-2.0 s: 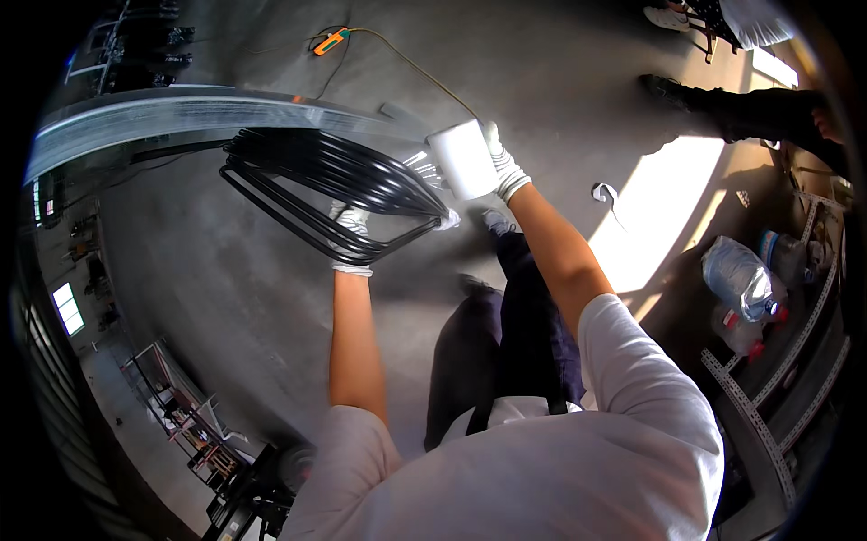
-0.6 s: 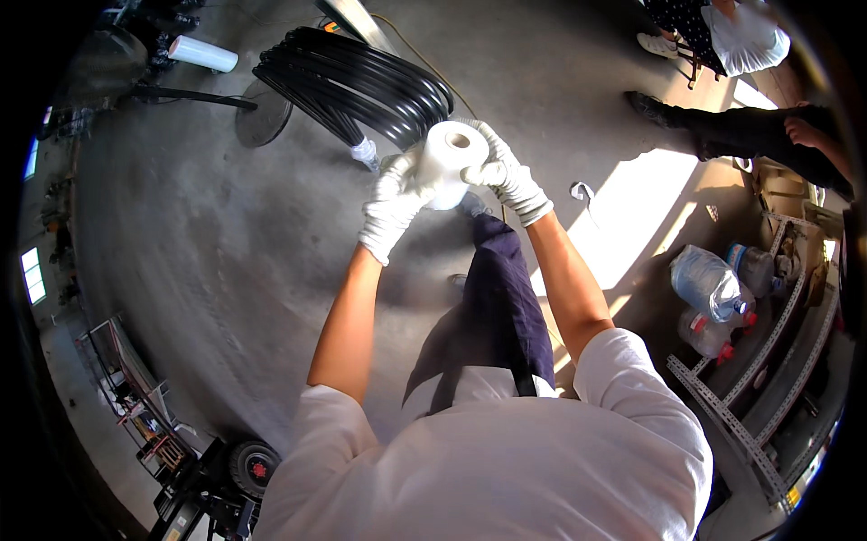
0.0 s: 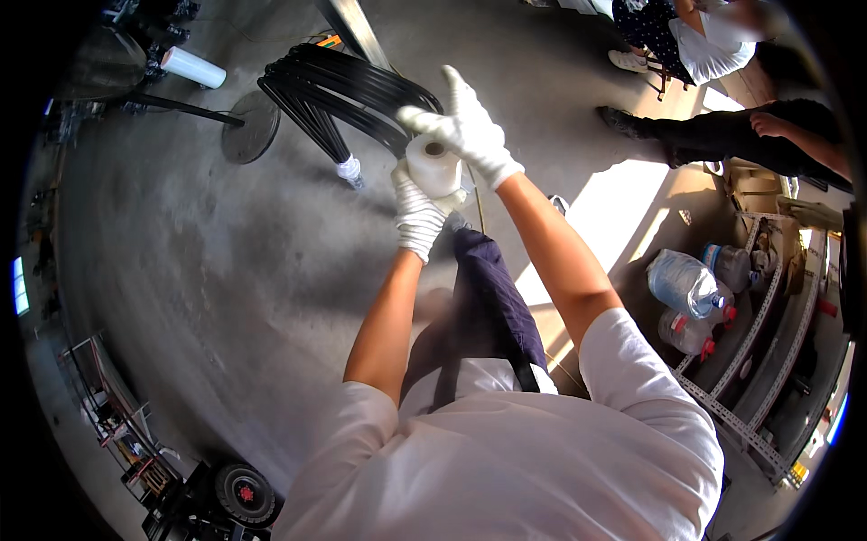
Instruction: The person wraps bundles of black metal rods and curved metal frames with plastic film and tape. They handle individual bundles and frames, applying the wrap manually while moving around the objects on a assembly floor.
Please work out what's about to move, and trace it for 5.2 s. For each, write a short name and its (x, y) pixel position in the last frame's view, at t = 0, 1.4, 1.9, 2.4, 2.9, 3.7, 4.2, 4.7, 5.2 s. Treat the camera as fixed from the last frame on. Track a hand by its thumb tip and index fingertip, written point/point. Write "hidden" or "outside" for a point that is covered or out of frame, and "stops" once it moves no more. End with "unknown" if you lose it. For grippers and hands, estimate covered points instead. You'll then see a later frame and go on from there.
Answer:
small roll of clear stretch film: (433, 166) (447, 186) (407, 255) (407, 252) (411, 251) hidden hidden (356, 152) (498, 88)
bundle of black curved metal frames: (352, 84) (336, 84) (294, 159) (279, 181) (279, 175) (257, 187) (268, 162) (268, 162) (264, 177)
left hand: (429, 163)/(423, 150) (456, 208)/(429, 160) (409, 273)/(394, 234) (415, 260)/(402, 228) (394, 256)/(393, 231) (328, 173)/(325, 169) (363, 183)/(365, 170) (332, 233)/(354, 215) (333, 242)/(340, 233)
right hand: (402, 125)/(448, 75) (418, 142)/(412, 80) (355, 218)/(373, 155) (392, 193)/(359, 226) (382, 214)/(371, 215) (357, 228)/(343, 231) (357, 180)/(361, 148) (364, 181)/(366, 137) (474, 116)/(509, 79)

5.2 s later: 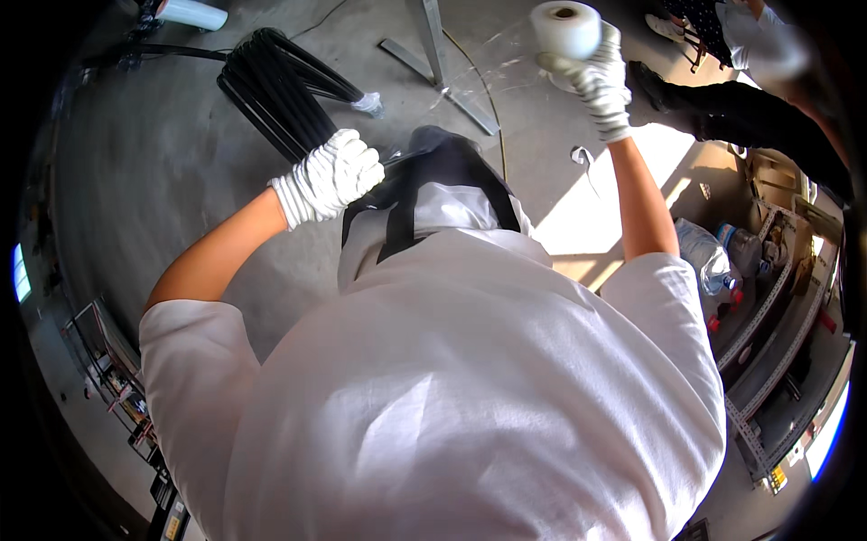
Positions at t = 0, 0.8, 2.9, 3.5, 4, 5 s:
small roll of clear stretch film: (566, 32) (558, 125) (509, 264) hidden hidden (401, 143)
bundle of black curved metal frames: (287, 105) (326, 115) (419, 57) (425, 18) stops
left hand: (362, 182)/(372, 173) (365, 207)/(365, 201) (512, 167)/(498, 163) (416, 112)/(397, 89) (366, 146)/(357, 133) (379, 146)/(405, 135)
right hand: (538, 57)/(576, 25) (579, 160)/(532, 101) (510, 317)/(511, 223) (383, 193)/(410, 117) (413, 173)/(416, 134) (405, 168)/(413, 132)

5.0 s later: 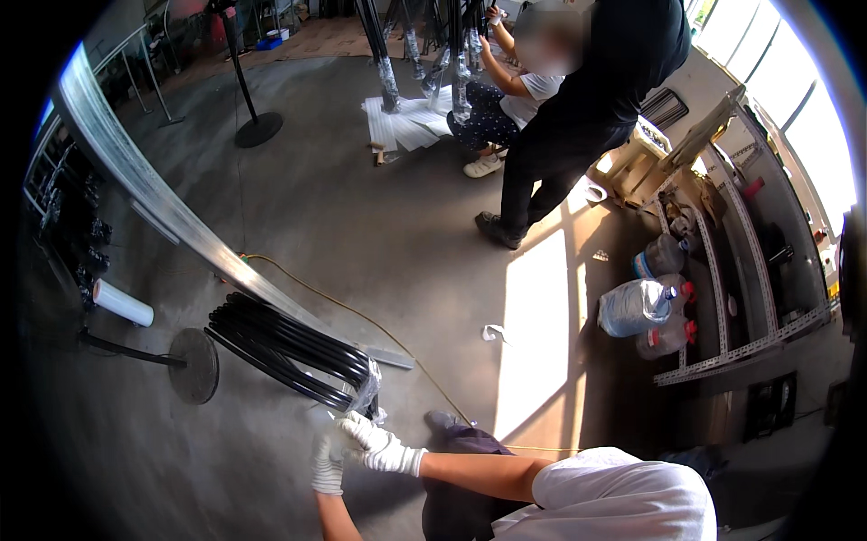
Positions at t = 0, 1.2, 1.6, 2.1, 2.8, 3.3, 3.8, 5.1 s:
small roll of clear stretch film: (333, 430) (335, 412) (340, 372) (351, 330) (365, 327) (364, 331) (397, 336) (312, 413)
bundle of black curved metal frames: (291, 352) (326, 370) (337, 367) (310, 362) (314, 355) (314, 355) (295, 354) (285, 348)
left hand: (319, 439)/(335, 420) (354, 419)/(321, 395) (350, 380)/(341, 348) (333, 358)/(329, 340) (313, 376)/(318, 363) (340, 416)/(366, 379) (343, 384)/(365, 358) (336, 433)/(303, 426)
right hand: (345, 448)/(335, 422) (344, 405)/(378, 346) (346, 394)/(368, 353) (376, 376)/(375, 348) (365, 361)/(365, 306) (361, 361)/(363, 316) (395, 361)/(396, 325) (311, 442)/(323, 392)

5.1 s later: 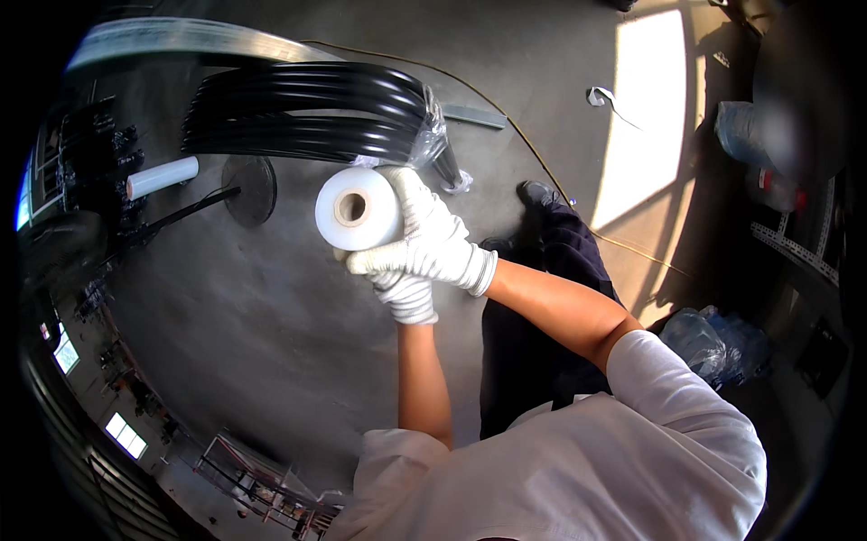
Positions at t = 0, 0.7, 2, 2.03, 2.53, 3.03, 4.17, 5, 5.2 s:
small roll of clear stretch film: (359, 211) (373, 89) (516, 57) (536, 66) (388, 249) (378, 276) (585, 216) (543, 125) (494, 86)
bundle of black curved metal frames: (314, 111) (314, 111) (250, 179) (250, 170) (272, 147) (261, 225) stops
left hand: (402, 231)/(353, 230) (393, 133)/(367, 118) (401, 203)/(412, 162) (400, 201)/(411, 158) (416, 175)/(428, 128) (410, 281)/(372, 272) (493, 358)/(478, 293) (532, 250)/(454, 125) (382, 215)/(374, 163)
right hand: (354, 269)/(371, 174) (397, 103)/(385, 78) (531, 88)/(490, 24) (555, 93)/(503, 28) (413, 290)/(368, 229) (396, 328)/(369, 268) (707, 218)/(514, 194) (622, 210)/(498, 66) (533, 133)/(466, 56)

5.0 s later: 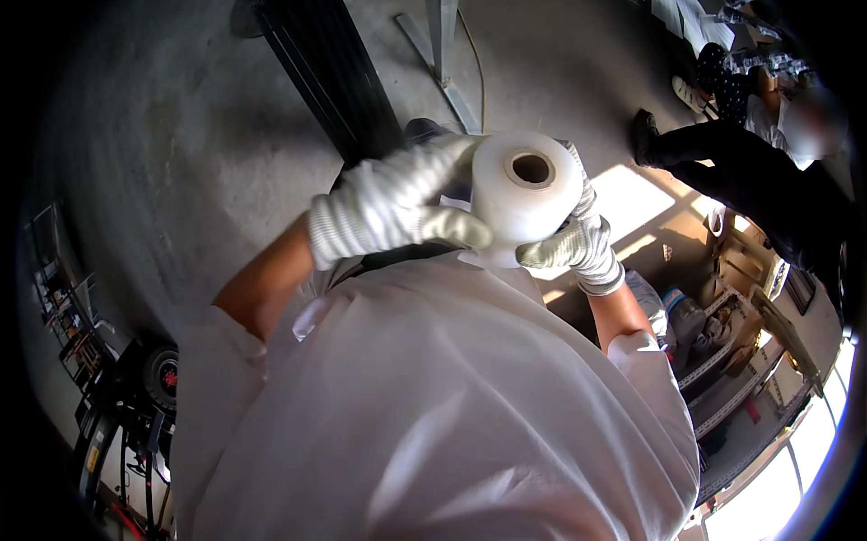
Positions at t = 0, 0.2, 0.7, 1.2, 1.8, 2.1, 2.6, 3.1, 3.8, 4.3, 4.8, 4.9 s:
small roll of clear stretch film: (524, 189) (518, 142) (417, 217) (350, 166) (446, 102) (459, 113) (346, 196) (392, 144) (455, 86) (300, 118) (357, 67) (368, 59)
bundle of black curved metal frames: (332, 81) (332, 81) (420, 60) (341, 73) stops
left hand: (463, 234)/(487, 144) (386, 136)/(420, 107) (440, 113)/(479, 96) (347, 229)/(318, 194) (412, 113)/(414, 95) (411, 156)/(416, 142) (354, 228)/(354, 187) (353, 120)/(381, 112) (423, 110)/(421, 97) (307, 160)/(311, 131) (366, 102)/(370, 91) (384, 86)/(384, 73)
right hand: (523, 254)/(535, 143) (511, 182)/(524, 110) (416, 254)/(430, 176) (337, 207)/(374, 143) (428, 136)/(436, 91) (448, 144)/(467, 83) (351, 246)/(375, 152) (388, 114)/(387, 98) (479, 94)/(447, 61) (274, 180)/(317, 74) (374, 94)/(370, 86) (384, 86)/(376, 58)

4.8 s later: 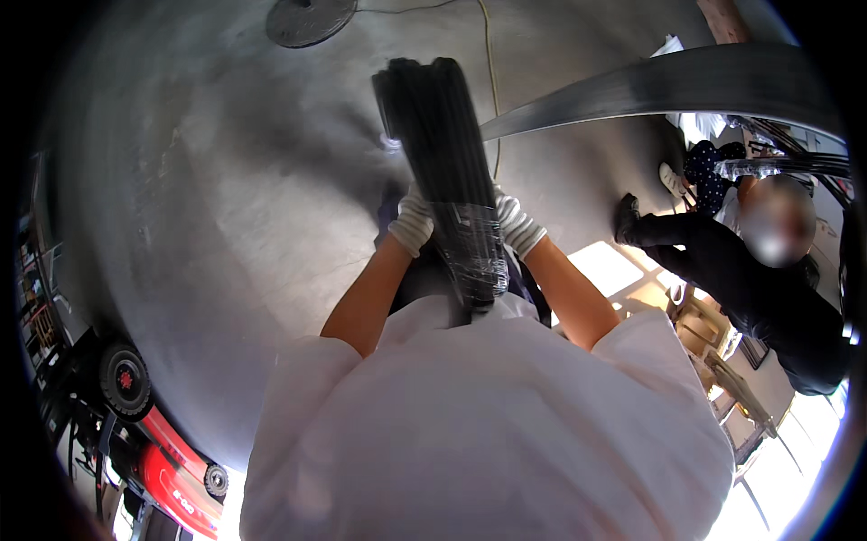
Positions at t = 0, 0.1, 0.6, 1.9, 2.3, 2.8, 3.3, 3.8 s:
small roll of clear stretch film: (524, 201) (531, 195) (562, 169) hidden (486, 118) (361, 104) (353, 120) (299, 116)
bundle of black curved metal frames: (450, 176) (450, 176) (457, 184) (452, 156) stops
left hand: (448, 185)/(447, 172) (463, 172)/(461, 157) (445, 158)/(496, 146) (435, 142)/(448, 132) (429, 152)/(438, 150) (326, 97)/(381, 99) (318, 100)/(352, 98) (279, 93)/(324, 99)
right hand: (467, 185)/(459, 174) (475, 180)/(476, 152) (561, 182)/(564, 136) (495, 154)/(484, 140) (481, 136)/(492, 115) (339, 103)/(425, 92) (391, 190)/(397, 152) (412, 260)/(415, 251)

